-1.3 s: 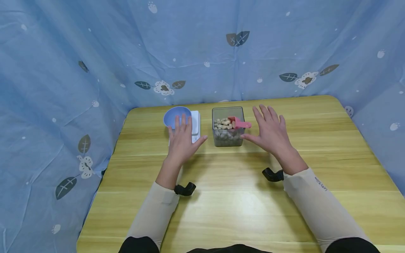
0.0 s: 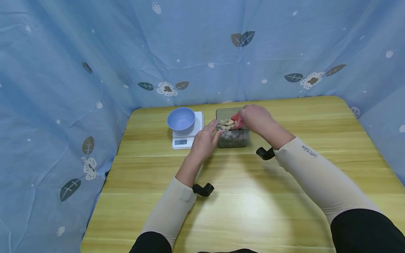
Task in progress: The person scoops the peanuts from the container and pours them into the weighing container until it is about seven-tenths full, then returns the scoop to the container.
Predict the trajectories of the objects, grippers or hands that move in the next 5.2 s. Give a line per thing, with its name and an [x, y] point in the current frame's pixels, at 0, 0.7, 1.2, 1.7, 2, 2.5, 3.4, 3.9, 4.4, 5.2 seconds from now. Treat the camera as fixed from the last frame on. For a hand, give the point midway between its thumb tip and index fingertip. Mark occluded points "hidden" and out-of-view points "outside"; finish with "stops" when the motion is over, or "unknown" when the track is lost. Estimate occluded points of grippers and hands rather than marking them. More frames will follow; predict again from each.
pink plastic scoop: [237, 120] [235, 119] [238, 119] [241, 119] [239, 114] [219, 107] [195, 115] [198, 112] [221, 108] [237, 118]
left hand: [219, 125] [219, 125] [219, 125] [218, 124] [212, 120] [173, 120] [175, 123] [175, 123] [195, 117] [220, 123]
right hand: [239, 122] [237, 121] [245, 119] [248, 119] [246, 114] [225, 107] [200, 115] [203, 111] [227, 109] [242, 121]

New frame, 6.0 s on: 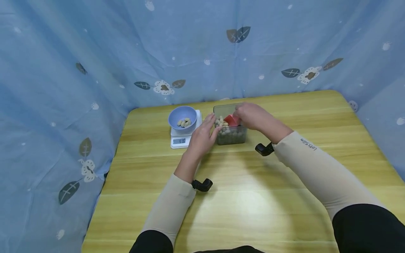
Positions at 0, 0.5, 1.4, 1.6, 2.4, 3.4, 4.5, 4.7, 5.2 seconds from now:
pink plastic scoop: [232, 121] [231, 120] [237, 113] [237, 110] [208, 105] [195, 110] [237, 111] [232, 113] [231, 113]
left hand: [217, 121] [216, 120] [216, 120] [210, 119] [171, 120] [171, 121] [217, 120] stops
right hand: [237, 122] [236, 123] [245, 113] [244, 110] [214, 105] [198, 110] [242, 109] [236, 110] [232, 111]

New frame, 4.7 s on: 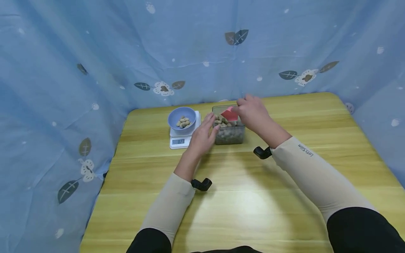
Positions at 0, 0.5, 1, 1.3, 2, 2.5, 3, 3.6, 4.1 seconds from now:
pink plastic scoop: [230, 114] [229, 113] [228, 120] [227, 121] [229, 119] [231, 119] [231, 119] [230, 118] [221, 106]
left hand: [216, 120] [215, 120] [216, 120] [216, 120] [215, 121] [215, 121] [210, 119] [172, 122] [170, 123]
right hand: [234, 110] [230, 111] [232, 120] [232, 123] [232, 119] [238, 118] [237, 118] [238, 117] [228, 107]

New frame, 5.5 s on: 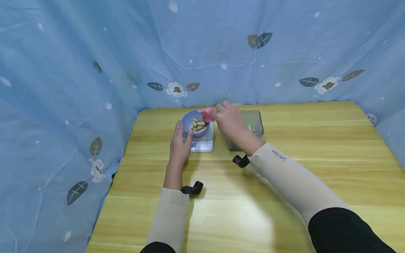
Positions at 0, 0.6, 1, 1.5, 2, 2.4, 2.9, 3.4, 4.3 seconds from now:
pink plastic scoop: [208, 115] [233, 109] [249, 116] [248, 125] [246, 126] [245, 125] [246, 125] [248, 122] [247, 125]
left hand: [185, 125] [193, 122] [224, 124] [231, 125] stops
right hand: [213, 113] [240, 111] [258, 118] [256, 127] [251, 124] [249, 123] [250, 123] [254, 121] [250, 128]

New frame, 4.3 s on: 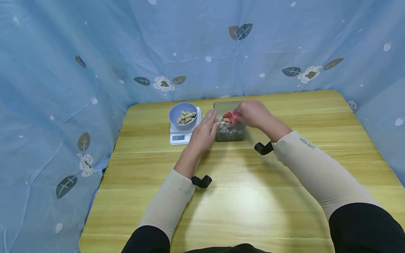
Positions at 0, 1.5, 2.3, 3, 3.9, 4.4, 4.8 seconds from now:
pink plastic scoop: [231, 117] [233, 116] [233, 110] [207, 107] [192, 107] [209, 101] [232, 103]
left hand: [216, 116] [216, 116] [210, 114] [171, 119] unknown
right hand: [235, 120] [241, 116] [241, 111] [212, 108] [196, 109] [215, 103] [239, 104]

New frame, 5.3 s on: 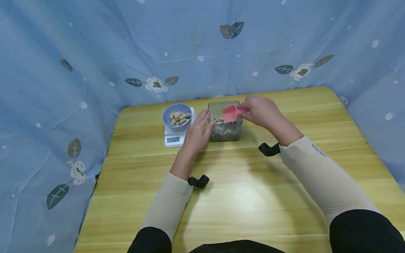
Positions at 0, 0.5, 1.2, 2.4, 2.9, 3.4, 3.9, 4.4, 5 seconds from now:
pink plastic scoop: [231, 113] [226, 117] [225, 116] [224, 115] [230, 112] [224, 107] [196, 106] [186, 114] [185, 112]
left hand: [210, 116] [211, 116] [210, 116] [210, 116] [209, 115] [183, 115] [165, 118] unknown
right hand: [236, 114] [230, 121] [226, 117] [229, 115] [237, 111] [230, 106] [202, 107] [188, 114] [188, 111]

